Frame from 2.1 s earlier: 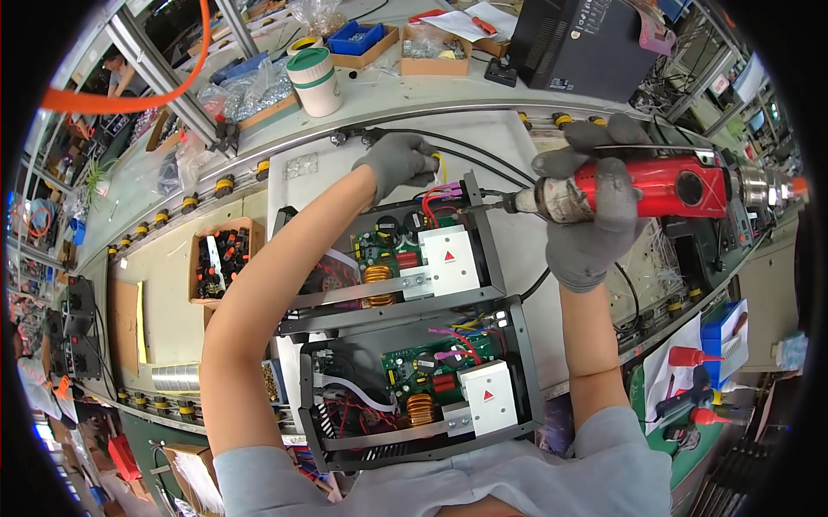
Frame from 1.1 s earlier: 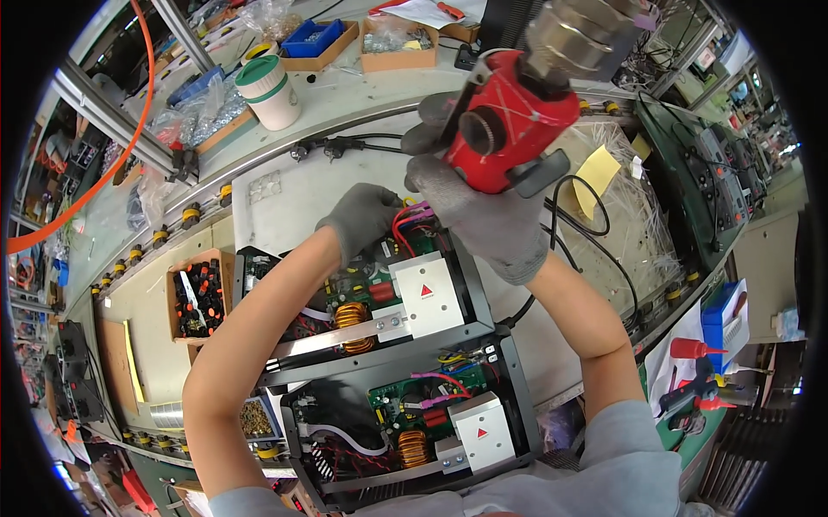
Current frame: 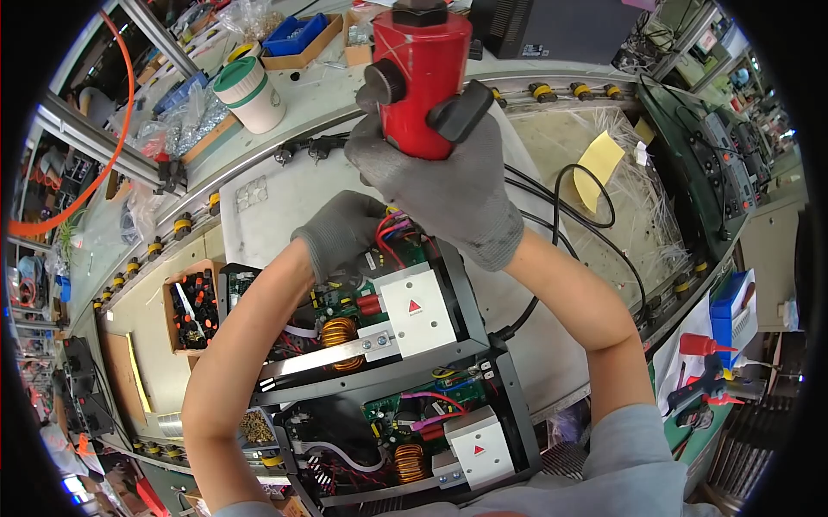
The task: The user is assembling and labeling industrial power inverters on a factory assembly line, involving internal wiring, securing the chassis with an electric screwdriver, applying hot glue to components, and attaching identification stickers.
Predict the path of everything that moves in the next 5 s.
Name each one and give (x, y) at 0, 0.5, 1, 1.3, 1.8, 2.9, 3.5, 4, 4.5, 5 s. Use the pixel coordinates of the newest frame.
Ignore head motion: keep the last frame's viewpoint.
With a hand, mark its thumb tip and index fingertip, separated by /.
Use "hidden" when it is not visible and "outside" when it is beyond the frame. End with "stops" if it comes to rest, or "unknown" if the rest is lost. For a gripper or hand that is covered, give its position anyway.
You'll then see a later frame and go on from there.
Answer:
red power screwdriver: (420, 97) (403, 123) (381, 127) (460, 64) (731, 263) (530, 272) (525, 240) (567, 274) (587, 398) (622, 343)
gray power inverter: (358, 311) (358, 311) (358, 311) (358, 311) (358, 311) (347, 272) (344, 287) (330, 275) stops
gray power inverter: (406, 434) (406, 434) (406, 434) (406, 434) (406, 434) (406, 434) (406, 434) (406, 434) (406, 405) (399, 421)
left hand: (398, 225)/(393, 229) (375, 224)/(386, 214) (371, 225)/(384, 217) (378, 225)/(386, 219) (275, 226)/(295, 194) (293, 340)/(282, 332) (269, 339)/(259, 313) (224, 384)/(224, 347) (357, 469)/(334, 438) (302, 452)/(296, 424)
right hand: (353, 153)/(368, 115) (345, 183)/(371, 133) (333, 188)/(351, 134) (359, 113)/(379, 90) (723, 271)/(698, 177) (518, 303)/(518, 283) (515, 266)/(511, 255) (554, 319)/(537, 258) (577, 425)/(563, 379) (611, 362)/(592, 320)

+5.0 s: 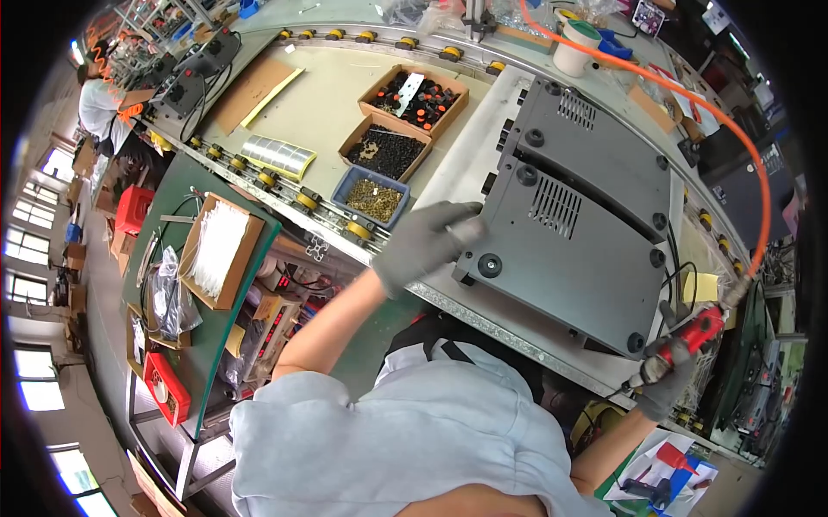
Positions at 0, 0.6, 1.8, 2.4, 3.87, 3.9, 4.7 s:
red power screwdriver: (683, 344) (702, 379) (778, 278) (769, 237) (727, 123) (724, 122) (733, 138)
left hand: (472, 220)/(470, 207) (385, 159)/(387, 148) (653, 163)/(653, 180) (656, 155)/(650, 178) (615, 128)/(624, 133) stops
right hand: (677, 344)/(672, 323) (705, 387)/(714, 337) unknown

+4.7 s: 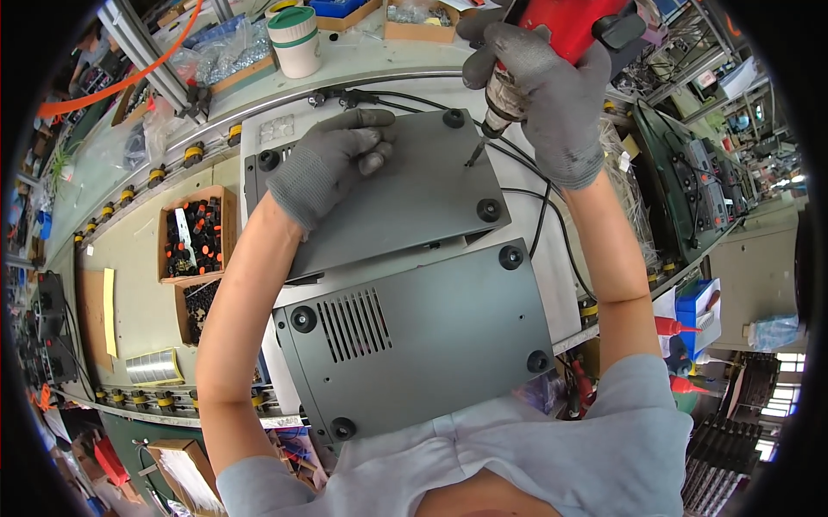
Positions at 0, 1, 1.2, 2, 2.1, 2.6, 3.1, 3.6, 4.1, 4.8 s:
red power screwdriver: (550, 39) (498, 33) (495, 22) (779, 228) (770, 237) hidden hidden (239, 30) (199, 71) (193, 103)
left hand: (373, 136)/(391, 122) (373, 141)/(391, 127) (370, 140)/(388, 126) (378, 155)/(404, 157) (354, 185)/(378, 178) (276, 273)/(304, 278) (246, 262)/(276, 267) (218, 265)/(243, 248) (231, 299)/(244, 274) (248, 278)/(264, 253)
right hand: (491, 38)/(475, 33) (444, 45)/(452, 25) (438, 48)/(450, 24) (773, 220)/(766, 160) (780, 220)/(767, 151) unknown

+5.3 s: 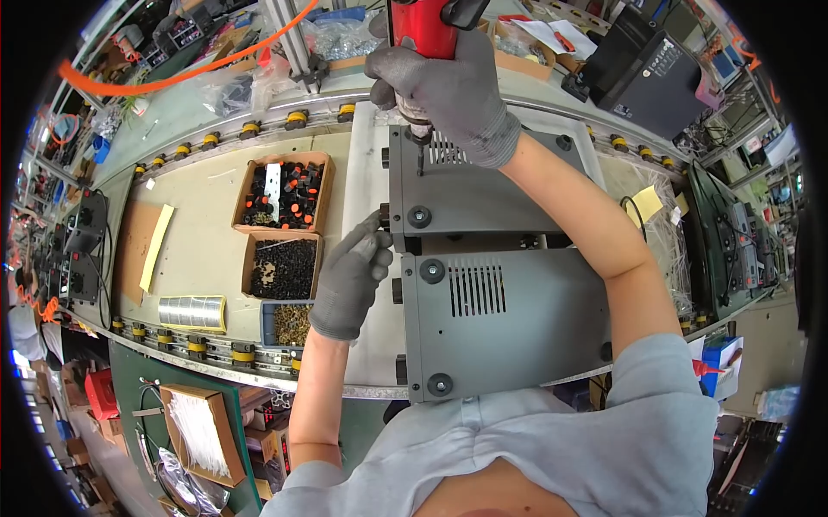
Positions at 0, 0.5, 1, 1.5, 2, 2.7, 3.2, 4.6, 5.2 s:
red power screwdriver: (424, 36) (436, 11) (770, 344) (760, 400) (663, 301) (455, 247) (514, 270) (735, 372) (731, 271)
left hand: (373, 234)/(382, 216) (355, 238)/(371, 222) (430, 320)/(459, 321) (455, 351)/(476, 351) (332, 311)/(366, 297) (357, 334)/(373, 320) (362, 356)/(373, 334) (562, 378)/(569, 383) (488, 278)/(491, 271)

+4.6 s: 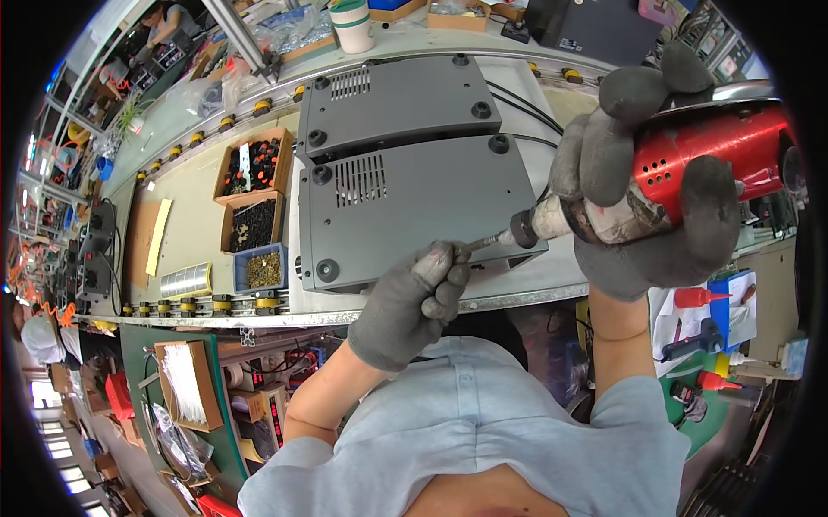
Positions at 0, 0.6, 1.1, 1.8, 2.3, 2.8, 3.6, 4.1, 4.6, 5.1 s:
red power screwdriver: (673, 174) (618, 75) (576, 70) hidden hidden hidden hidden hidden hidden hidden
yellow sheet of silver labels: (186, 280) (186, 280) (186, 280) (186, 280) (186, 280) (186, 280) (191, 277) (317, 98) (486, 197) (467, 218)
silver identification label: hidden hidden hidden hidden hidden hidden hidden hidden (476, 109) (438, 126)
left hand: (437, 245)/(461, 261) (357, 165)/(372, 166) (357, 168)/(370, 166) (372, 160)/(385, 155) (215, 248)/(232, 233) (236, 232)/(221, 209) (205, 257)/(198, 266) (285, 210)/(292, 183) (464, 185)/(457, 149) (461, 181)/(464, 160)
right hand: (667, 137)/(626, 48) (572, 71)/(559, 45) (506, 85)/(511, 47) unknown

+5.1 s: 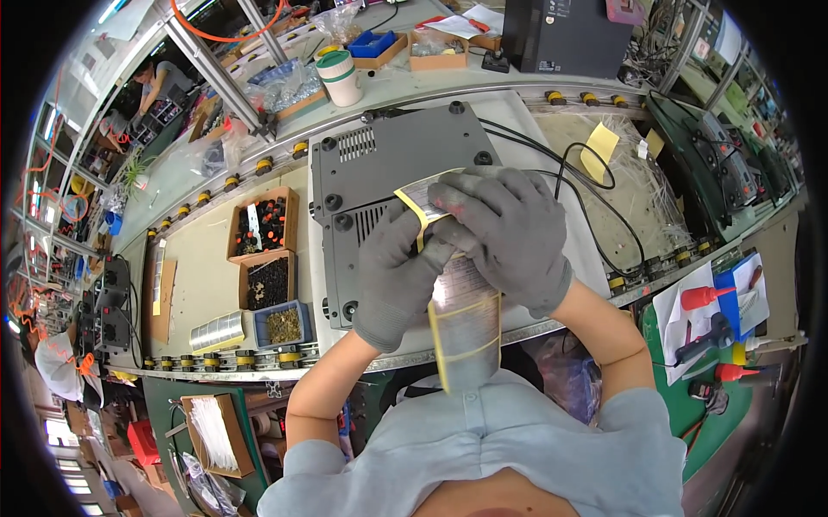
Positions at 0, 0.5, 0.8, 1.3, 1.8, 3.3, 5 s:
yellow sheet of silver labels: (459, 284) (436, 327) (418, 335) (413, 257) (355, 358) (330, 390) (274, 279)
silver identification label: (427, 194) hidden hidden hidden hidden (373, 282) (401, 138)
left hand: (454, 242)/(455, 221) (470, 245)/(465, 220) (440, 249)/(441, 228) (414, 278)/(407, 241) (354, 285)/(366, 260) (357, 304)/(377, 342) (234, 237)/(224, 234)
right hand: (448, 230)/(444, 194) (489, 223)/(485, 203) (470, 211)/(462, 200) (463, 173)/(453, 176) (521, 83)/(493, 77) (398, 276)/(400, 261) (406, 129)/(415, 135)

